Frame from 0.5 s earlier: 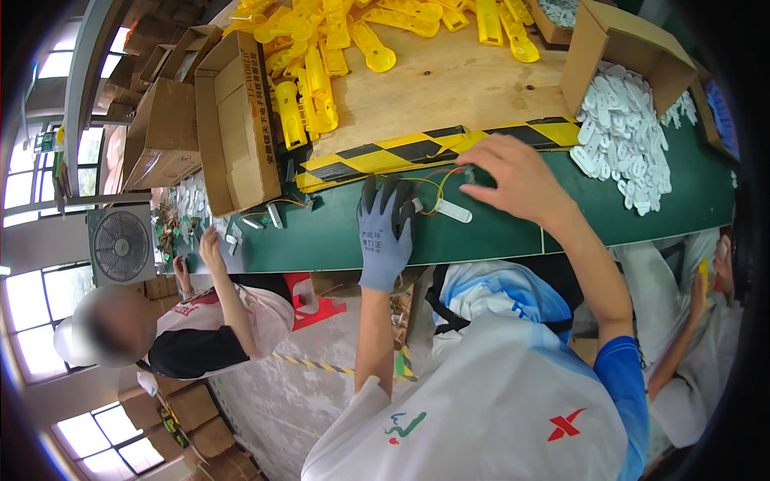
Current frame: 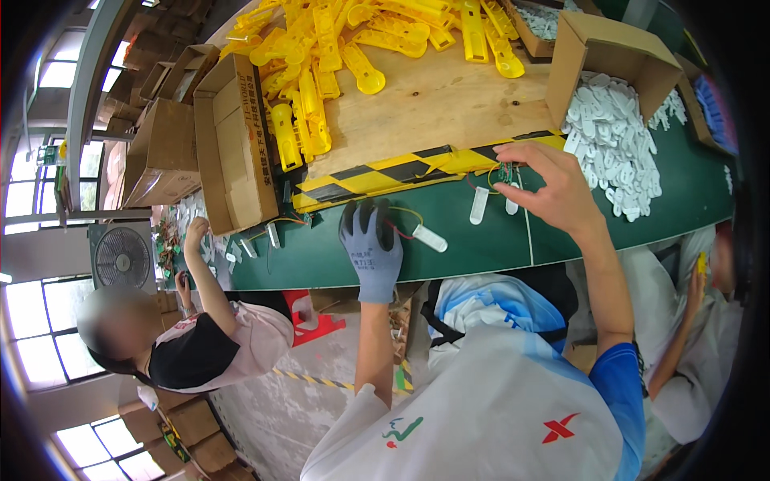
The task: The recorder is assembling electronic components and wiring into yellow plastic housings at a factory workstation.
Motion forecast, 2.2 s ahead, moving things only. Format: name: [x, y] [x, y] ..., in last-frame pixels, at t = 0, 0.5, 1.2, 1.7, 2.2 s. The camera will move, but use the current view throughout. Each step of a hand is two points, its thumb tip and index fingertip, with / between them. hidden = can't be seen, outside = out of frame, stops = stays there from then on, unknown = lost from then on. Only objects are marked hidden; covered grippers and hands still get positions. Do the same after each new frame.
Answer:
green circuit board with wires and battery: [507, 173] [511, 173] [494, 162] [496, 168] [520, 219]
green circuit board with wires and battery: [411, 230] hidden hidden hidden [454, 211]
left hand: [389, 228]/[381, 200] [445, 209]/[423, 172] [471, 173]/[468, 157] [477, 185]/[473, 166] [355, 99]/[340, 101]
right hand: [505, 184]/[508, 158] [501, 197]/[518, 154] [502, 173]/[495, 152] [512, 171]/[509, 160] [534, 216]/[542, 208]

